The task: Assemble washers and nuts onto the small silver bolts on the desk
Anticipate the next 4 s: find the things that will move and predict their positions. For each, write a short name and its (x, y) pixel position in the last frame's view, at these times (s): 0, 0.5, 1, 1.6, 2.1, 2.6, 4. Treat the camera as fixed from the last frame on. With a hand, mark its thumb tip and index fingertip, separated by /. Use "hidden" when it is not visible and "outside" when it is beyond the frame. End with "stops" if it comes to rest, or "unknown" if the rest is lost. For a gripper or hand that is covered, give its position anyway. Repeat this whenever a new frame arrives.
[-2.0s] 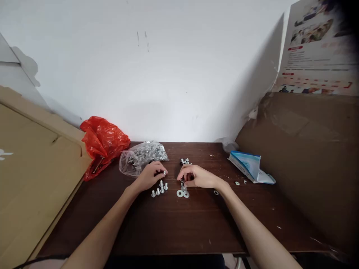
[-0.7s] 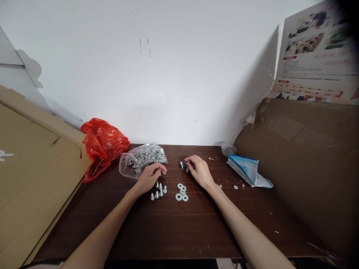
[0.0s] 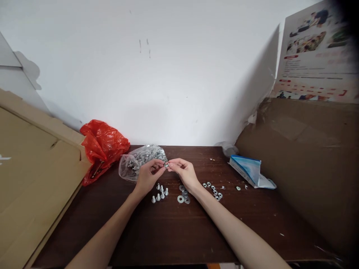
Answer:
small silver bolt: (165, 164) (167, 168) (166, 171) stops
flat silver washer: (167, 164) (168, 168) (167, 171) (167, 171) (169, 172) hidden (170, 172)
left hand: (165, 168)/(165, 165) (166, 172)/(167, 169) stops
right hand: (170, 164)/(169, 162) (171, 166)/(170, 165) (170, 170)/(171, 180) (169, 171)/(169, 169) (171, 168)/(172, 178) (170, 170)/(173, 178) (172, 171)/(172, 172)

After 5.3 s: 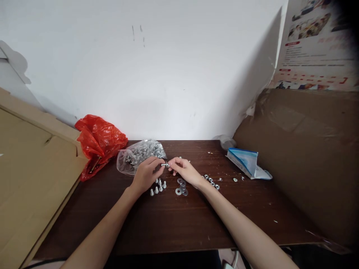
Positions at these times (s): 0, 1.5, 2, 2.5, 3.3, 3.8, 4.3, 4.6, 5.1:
small silver bolt: (164, 164) (165, 164) (164, 164) (165, 166) (165, 166) (179, 161) (174, 167) (171, 165) (167, 167)
flat silver washer: (167, 164) (167, 164) (166, 164) hidden hidden hidden (183, 162) (181, 163) (177, 166)
right hand: (168, 163)/(169, 167) (168, 166)/(168, 163) (169, 164)/(168, 165) (167, 165)/(166, 168) (167, 166)/(167, 169) (178, 156)/(179, 160) (173, 163)/(174, 166) (172, 163)/(173, 166) (168, 167)/(168, 168)

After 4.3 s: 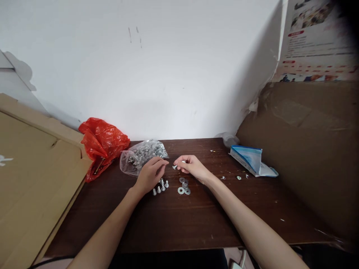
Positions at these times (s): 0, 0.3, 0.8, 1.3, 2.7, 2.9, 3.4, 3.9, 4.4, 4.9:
small silver bolt: (175, 167) (173, 165) (168, 166) (167, 167) (163, 165) (162, 165) (161, 164) (161, 165) (162, 164) (158, 178)
flat silver washer: (184, 161) (183, 162) (178, 166) (179, 164) (186, 151) (188, 149) (191, 148) (194, 147) (199, 146) (190, 153)
left hand: (164, 166)/(170, 164) (165, 166)/(170, 163) (169, 170)/(170, 166) (169, 169)/(170, 165) (164, 167)/(164, 166) (164, 166)/(165, 166) (163, 163)/(163, 164) (163, 163)/(163, 163) (163, 163)/(164, 163) (160, 173)/(158, 175)
right hand: (174, 162)/(176, 166) (174, 162)/(175, 165) (169, 166)/(169, 168) (170, 166)/(171, 166) (187, 152)/(187, 148) (189, 149)/(189, 147) (191, 148)/(192, 147) (194, 145)/(194, 146) (198, 144)/(198, 144) (189, 152)/(188, 152)

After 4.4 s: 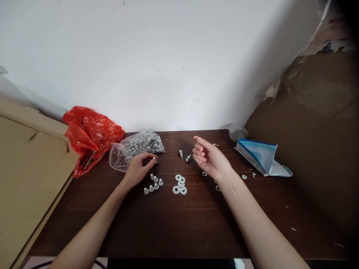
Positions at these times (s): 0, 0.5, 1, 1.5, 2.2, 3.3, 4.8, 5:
small silver bolt: (155, 160) (150, 176) (149, 181) stops
flat silver washer: (197, 140) (187, 148) (178, 155) (179, 181) (181, 184) stops
left hand: (156, 159)/(157, 159) (152, 171)/(150, 172) (151, 182)/(151, 180) (151, 172)/(150, 173) (149, 157)/(151, 158) (151, 157)/(152, 157) (152, 159)/(154, 159) (152, 159)/(154, 159)
right hand: (196, 139)/(196, 139) (186, 148)/(185, 147) (176, 156)/(178, 157) (178, 181)/(177, 181) (208, 159)/(202, 157) (201, 160)/(199, 159) (203, 166)/(200, 164) (205, 168)/(199, 164)

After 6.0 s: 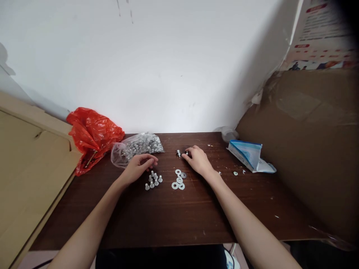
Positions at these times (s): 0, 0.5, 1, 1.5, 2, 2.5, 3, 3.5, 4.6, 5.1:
silver bolt with washer and nut: (178, 153) (178, 153) (178, 153) (178, 153) (178, 153) (178, 153) (178, 153) (176, 153) (172, 156) (167, 156)
left hand: (156, 159)/(158, 161) (156, 160)/(158, 162) (156, 160)/(158, 162) (156, 160)/(158, 162) (156, 160)/(158, 162) (156, 160)/(158, 162) (156, 160)/(158, 163) (156, 160)/(158, 163) (172, 157)/(173, 156) (168, 159)/(166, 156)
right hand: (184, 154)/(185, 153) (187, 155)/(185, 152) (187, 157)/(186, 154) (187, 156)/(185, 152) (188, 155)/(186, 150) (188, 155)/(186, 152) (186, 153)/(184, 148) (180, 154)/(180, 153) (172, 157)/(170, 155) (176, 155)/(171, 154)

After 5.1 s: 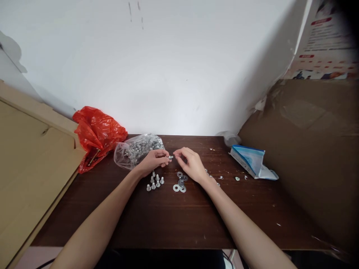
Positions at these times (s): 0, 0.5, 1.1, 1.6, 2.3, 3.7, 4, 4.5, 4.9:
small silver bolt: (154, 174) (154, 174) (154, 176) (150, 180) stops
silver bolt with washer and nut: (170, 158) (164, 152) (164, 152) (164, 152) (170, 159) stops
left hand: (171, 160)/(169, 158) (164, 152)/(162, 151) (164, 153)/(162, 151) (165, 153)/(163, 151) (170, 161)/(168, 159) stops
right hand: (179, 157)/(174, 156) (161, 169)/(152, 168) (160, 172)/(150, 173) (159, 174)/(150, 175) (173, 153)/(175, 162) (170, 159)/(173, 163) (171, 157)/(175, 165) (172, 159)/(173, 157) (172, 159)/(173, 161)

